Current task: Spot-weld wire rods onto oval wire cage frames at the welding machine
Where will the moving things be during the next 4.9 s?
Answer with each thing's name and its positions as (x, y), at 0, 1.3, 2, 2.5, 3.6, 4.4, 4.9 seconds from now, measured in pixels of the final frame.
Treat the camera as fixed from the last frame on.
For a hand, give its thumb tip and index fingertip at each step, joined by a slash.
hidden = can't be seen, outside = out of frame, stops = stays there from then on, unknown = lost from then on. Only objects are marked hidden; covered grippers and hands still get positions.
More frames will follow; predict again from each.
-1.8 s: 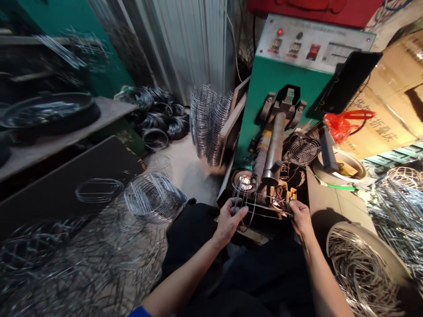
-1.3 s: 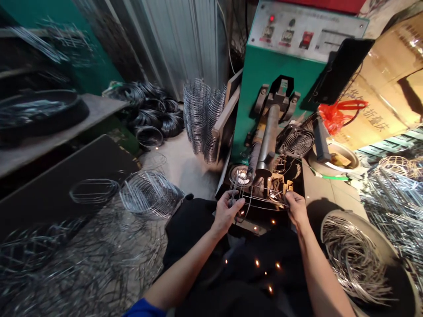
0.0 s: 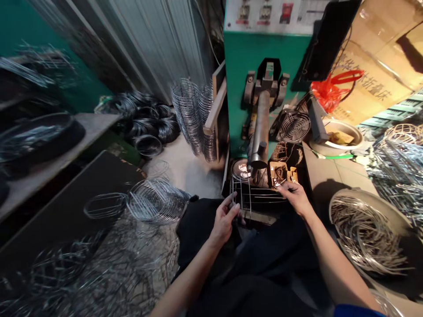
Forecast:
oval wire cage frame: (251, 194) (250, 185) (250, 183) (251, 179) (256, 250) (258, 246) (257, 242)
left hand: (239, 205)/(236, 192) (241, 191)/(238, 182) (238, 187)/(235, 177) (241, 181)/(236, 173) (239, 212)/(241, 204) (242, 187)/(244, 191) (240, 183)/(241, 188)
right hand: (278, 188)/(286, 196) (279, 176)/(287, 182) (275, 179)/(281, 186) (275, 175)/(281, 181) (258, 210)/(257, 208) (269, 189)/(267, 189) (266, 184)/(265, 185)

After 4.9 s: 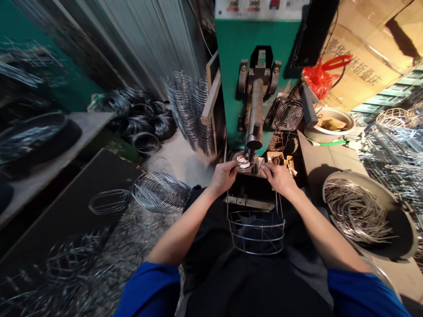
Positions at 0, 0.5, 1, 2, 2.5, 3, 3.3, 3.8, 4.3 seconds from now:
oval wire cage frame: (256, 217) (256, 217) (258, 218) (263, 206) (259, 196) (245, 190) (247, 187) (240, 183) (235, 174)
left hand: (238, 167)/(239, 172) (238, 167)/(237, 173) (239, 167)/(238, 172) (240, 210)/(243, 204) (253, 211)/(240, 199) (249, 207)/(233, 197) (247, 206)/(233, 196) (237, 200)/(224, 191) (234, 191)/(220, 183)
right hand: (262, 168)/(261, 169) (262, 167)/(261, 169) (262, 168)/(261, 171) (288, 188)/(284, 181) unknown

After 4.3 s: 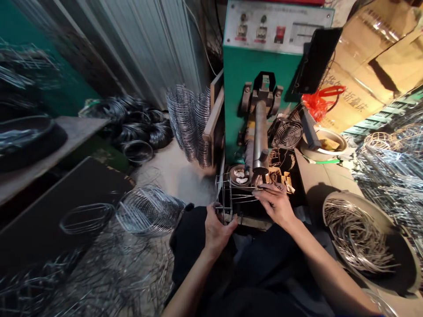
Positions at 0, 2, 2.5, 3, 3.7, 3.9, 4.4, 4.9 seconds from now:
oval wire cage frame: (237, 195) (257, 253) (248, 248) (247, 233) (237, 203) (235, 197) (232, 190) (232, 185)
left hand: (235, 215)/(220, 205) (258, 297)/(255, 293) (245, 268)/(239, 253) (237, 245)/(234, 243) (228, 219)/(221, 219) (226, 213)/(220, 213) (223, 206)/(218, 206) (221, 192)/(219, 193)

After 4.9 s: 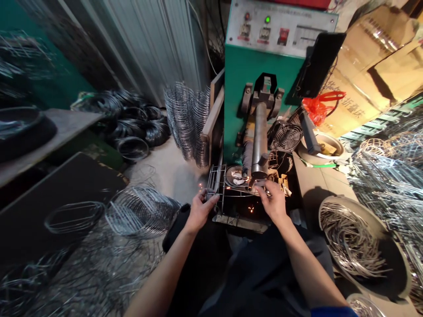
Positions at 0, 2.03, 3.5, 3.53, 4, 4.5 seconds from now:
oval wire cage frame: (229, 188) hidden (238, 218) (238, 218) (245, 215) (247, 205)
thin curved wire rod: hidden hidden (267, 213) (268, 214) (264, 217) (261, 206)
right hand: (258, 186)/(257, 187) (342, 235)/(345, 236) (297, 220)/(291, 225) (297, 219)/(293, 226) (288, 214)/(297, 227) (279, 203)/(289, 214)

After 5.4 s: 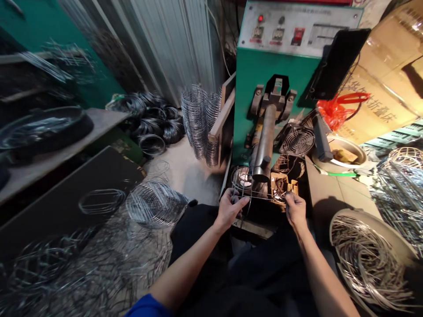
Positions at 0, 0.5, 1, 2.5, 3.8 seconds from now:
oval wire cage frame: (251, 195) (252, 196) (257, 193) (245, 208) (251, 201)
thin curved wire rod: (266, 198) (267, 199) (275, 195) hidden hidden
left hand: (248, 198)/(238, 196) (249, 196)/(239, 194) (249, 197)/(240, 192) (235, 223)/(226, 216) (244, 211)/(236, 205)
right hand: (285, 195)/(291, 205) (287, 194)/(293, 204) (311, 206)/(311, 205) (294, 212)/(301, 226) (284, 197)/(287, 207)

